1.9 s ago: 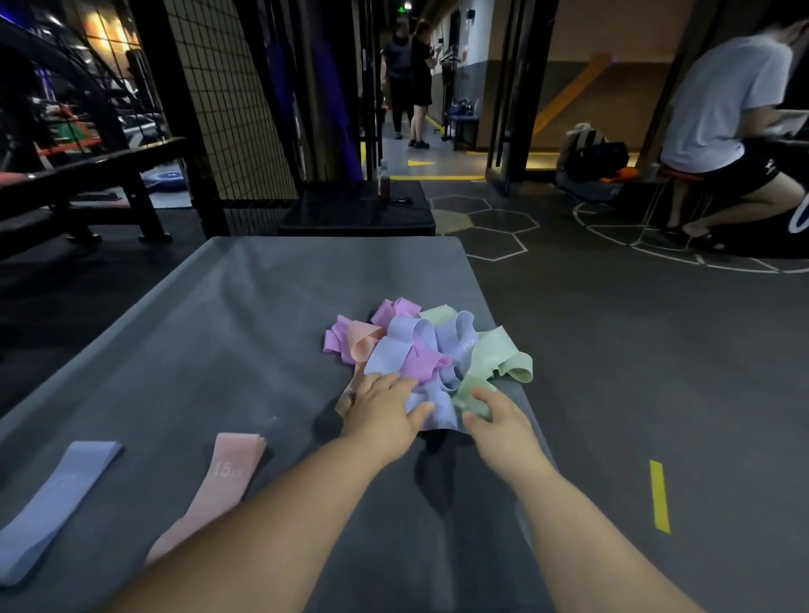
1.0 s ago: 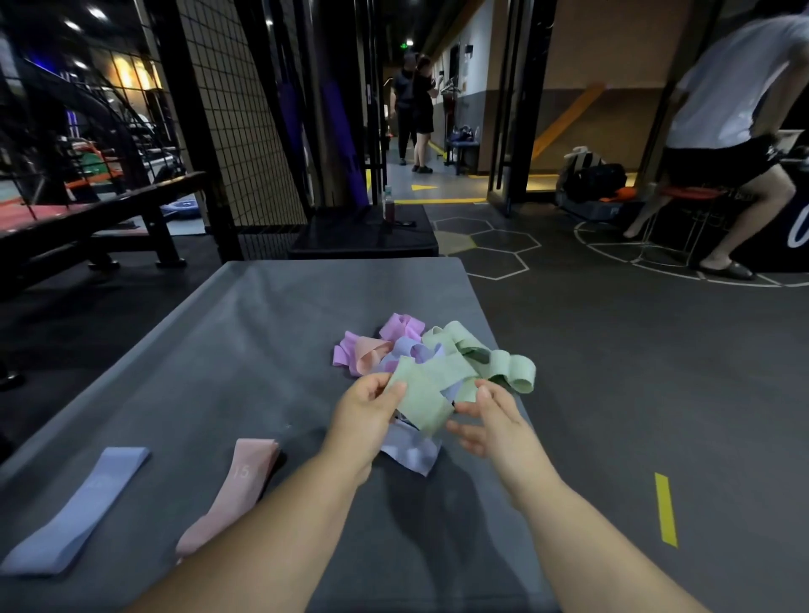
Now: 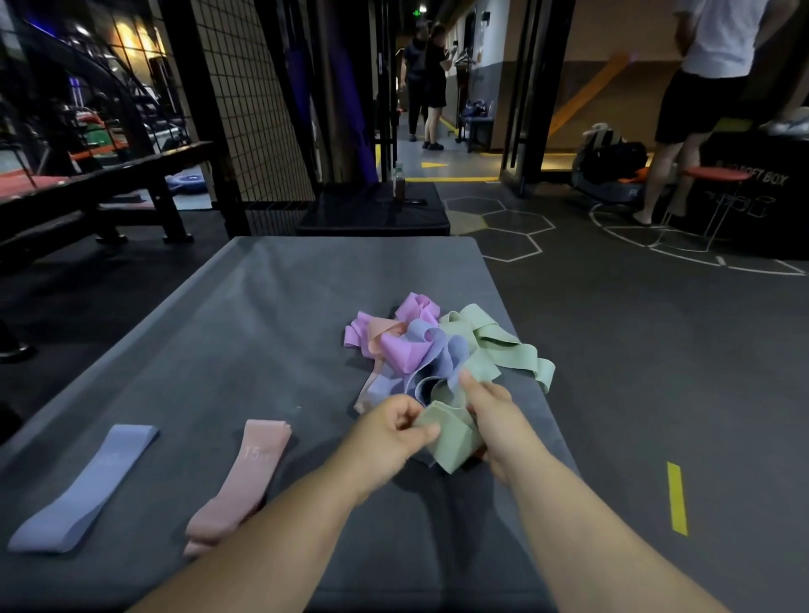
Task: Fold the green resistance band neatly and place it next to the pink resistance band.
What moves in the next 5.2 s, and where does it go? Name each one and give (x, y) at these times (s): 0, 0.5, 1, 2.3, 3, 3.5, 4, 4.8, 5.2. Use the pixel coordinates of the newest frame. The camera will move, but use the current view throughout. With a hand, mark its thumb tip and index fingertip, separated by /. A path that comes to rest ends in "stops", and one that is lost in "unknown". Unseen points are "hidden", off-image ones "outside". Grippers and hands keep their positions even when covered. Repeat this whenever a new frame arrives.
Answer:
green resistance band: (451, 432) (466, 447) (494, 445) (517, 421) (552, 422) (548, 448) (557, 457) (574, 434) (573, 445)
left hand: (439, 426)/(426, 429) (458, 443)/(449, 448) (460, 391)/(457, 372) (459, 371)/(457, 358) (469, 381)/(469, 373) (509, 406)/(515, 392) (504, 407)/(499, 407) (482, 365)/(477, 374) (468, 358)/(467, 371)
right hand: (454, 369)/(465, 383) (449, 413)/(469, 402) (499, 408)/(481, 395) (529, 390)/(531, 420) (550, 391)/(560, 408) (547, 415)/(541, 419) (563, 424)/(558, 440) (603, 413)/(597, 431) (611, 411)/(604, 427)

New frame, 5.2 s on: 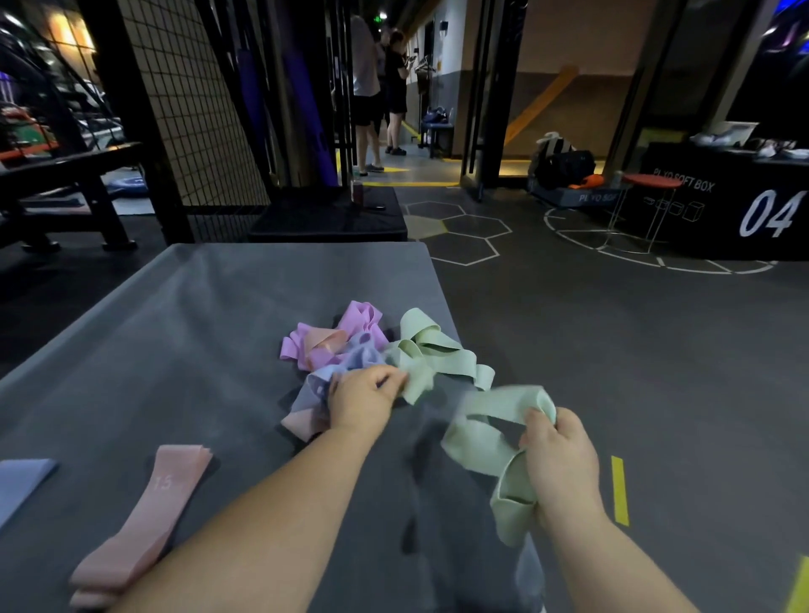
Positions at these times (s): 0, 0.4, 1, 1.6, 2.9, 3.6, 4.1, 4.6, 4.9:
green resistance band: (501, 452) (495, 459) (410, 483) (335, 509) (369, 508) (376, 506) (375, 527) (364, 531) (371, 529)
left hand: (403, 368)/(403, 380) (424, 394)/(416, 378) (359, 411)/(389, 445) (271, 494)/(274, 497) (287, 505)/(277, 496) (281, 488)/(265, 506) (298, 515)/(298, 473) (340, 535)/(351, 480) (321, 528)/(326, 474)
right hand: (534, 417)/(529, 433) (503, 412)/(505, 433) (390, 415)/(401, 441) (365, 477)/(373, 463) (462, 489)/(470, 501) (482, 472)/(479, 460) (457, 489)/(447, 461) (369, 586)/(378, 480) (426, 559)/(441, 461)

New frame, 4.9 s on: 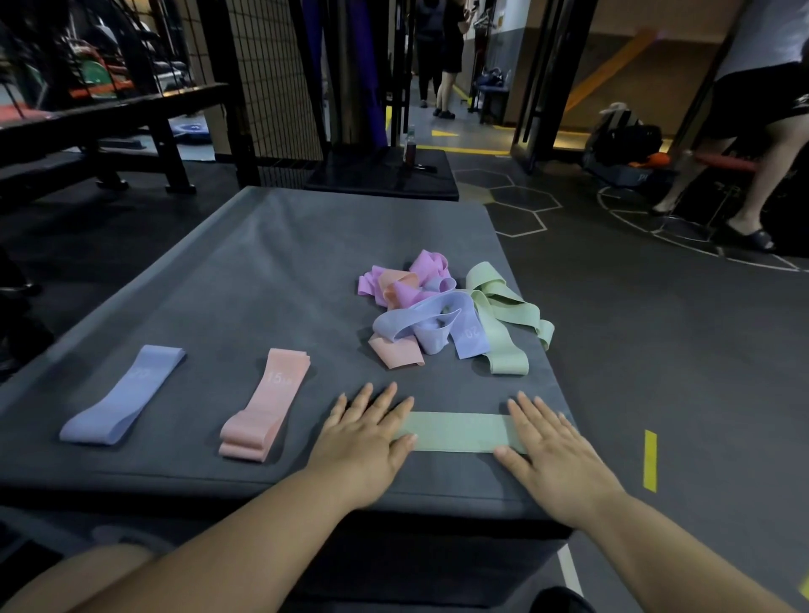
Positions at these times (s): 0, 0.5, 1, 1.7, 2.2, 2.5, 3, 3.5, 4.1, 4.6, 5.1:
green resistance band: (453, 432) (456, 432) (452, 430) (454, 399) (445, 426) (436, 425) (423, 422) (420, 426) (427, 429) (435, 412) (453, 407)
left hand: (409, 427)/(410, 387) (401, 408)/(400, 379) (372, 408)/(375, 400) (360, 379)/(373, 377) (381, 416)/(382, 415) (370, 413)/(344, 385) (343, 400)/(341, 396) (342, 397)/(346, 381) (381, 390)/(384, 377) (411, 433)/(411, 375) (423, 428)/(425, 379)
right hand: (513, 450)/(511, 390) (520, 420)/(514, 390) (537, 427)/(518, 403) (553, 398)/(544, 397) (505, 431)/(508, 421) (451, 430)/(438, 404) (408, 443)/(407, 397) (415, 455)/(410, 401) (416, 397)/(406, 401) (450, 397)/(452, 409) (478, 386)/(479, 387)

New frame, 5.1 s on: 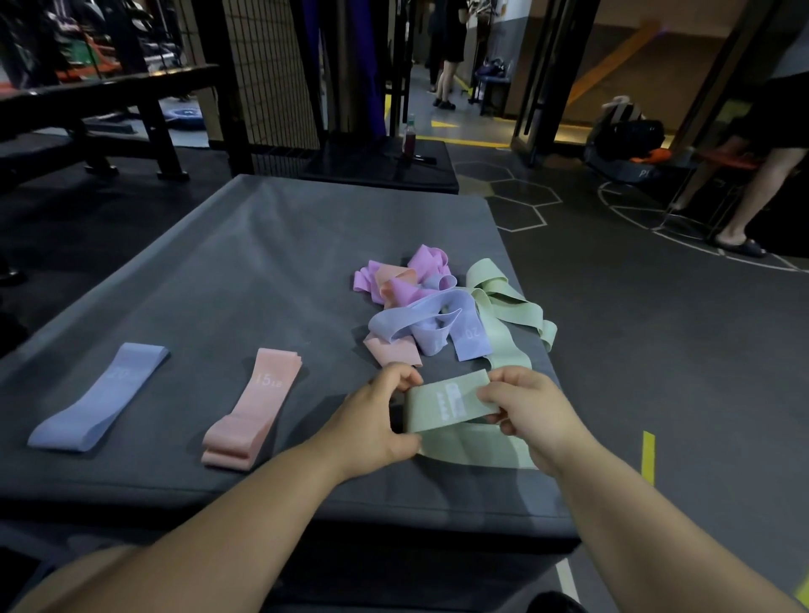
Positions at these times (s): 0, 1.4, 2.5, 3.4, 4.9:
green resistance band: (453, 415) (442, 439) (432, 442) (433, 441) (445, 391)
left hand: (421, 437)/(423, 385) (412, 433)/(387, 426) (405, 439)/(425, 393) (406, 439)/(413, 395) (386, 384)/(396, 386)
right hand: (480, 393)/(481, 395) (488, 434)/(495, 416) (450, 474)/(446, 411) (480, 458)/(459, 401) (493, 412)/(494, 401)

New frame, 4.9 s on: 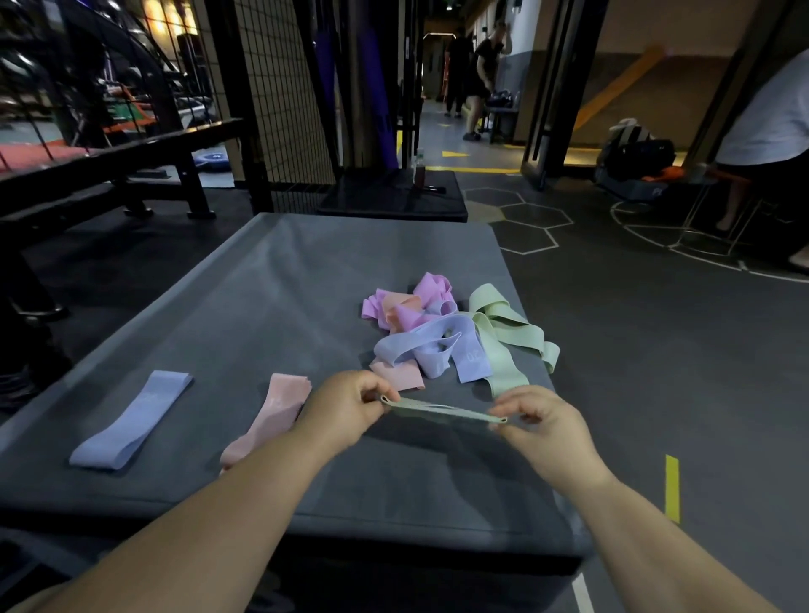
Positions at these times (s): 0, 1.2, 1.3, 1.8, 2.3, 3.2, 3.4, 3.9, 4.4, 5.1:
green resistance band: (442, 411) (433, 457) (433, 456) (434, 458) (437, 459) (435, 460) (435, 459) (392, 416) (233, 394) (169, 418)
left hand: (388, 405)/(396, 406) (390, 444)/(398, 412) (391, 442)/(398, 408) (394, 436)/(396, 425) (396, 439)/(396, 419) (392, 441)/(400, 426) (395, 440)/(397, 430) (346, 423)/(343, 412) (196, 422)/(189, 418) (128, 444)/(115, 445)
right hand: (489, 430)/(487, 419) (475, 459)/(467, 439) (476, 455)/(469, 430) (478, 453)/(473, 428) (477, 463)/(477, 437) (478, 467)/(486, 453) (481, 470)/(492, 461) (440, 402)/(444, 389) (288, 356)/(278, 347) (212, 372)/(203, 369)

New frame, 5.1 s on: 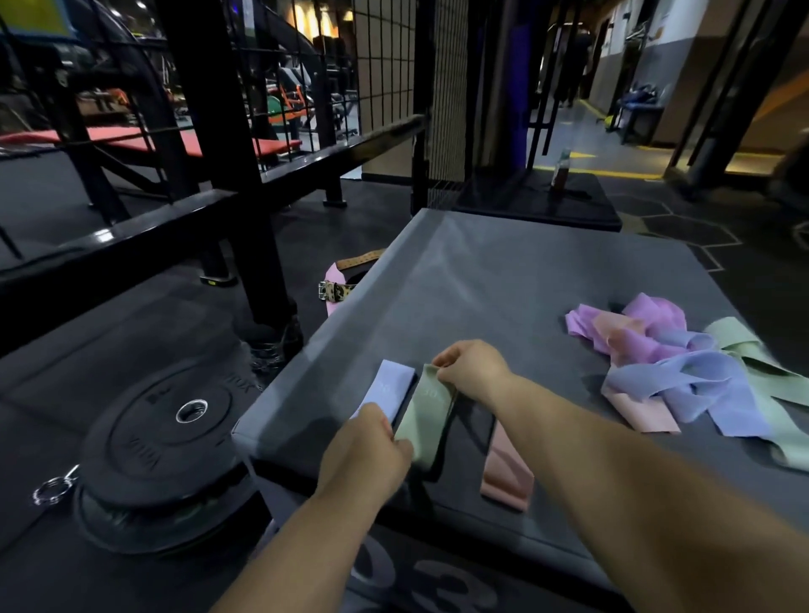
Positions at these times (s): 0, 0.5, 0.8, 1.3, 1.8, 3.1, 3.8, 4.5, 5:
left hand: (396, 435)/(386, 434) (394, 435)/(381, 432) (392, 438)/(381, 437) (394, 435)/(389, 430) (403, 420)/(401, 390) (409, 465)/(397, 458) (420, 448)/(400, 394) (413, 446)/(399, 395) (413, 449)/(398, 398)
right hand: (444, 372)/(432, 367) (444, 374)/(431, 375) (439, 375)/(430, 372) (444, 374)/(434, 374) (443, 377)/(431, 377) (419, 408)/(421, 370) stops

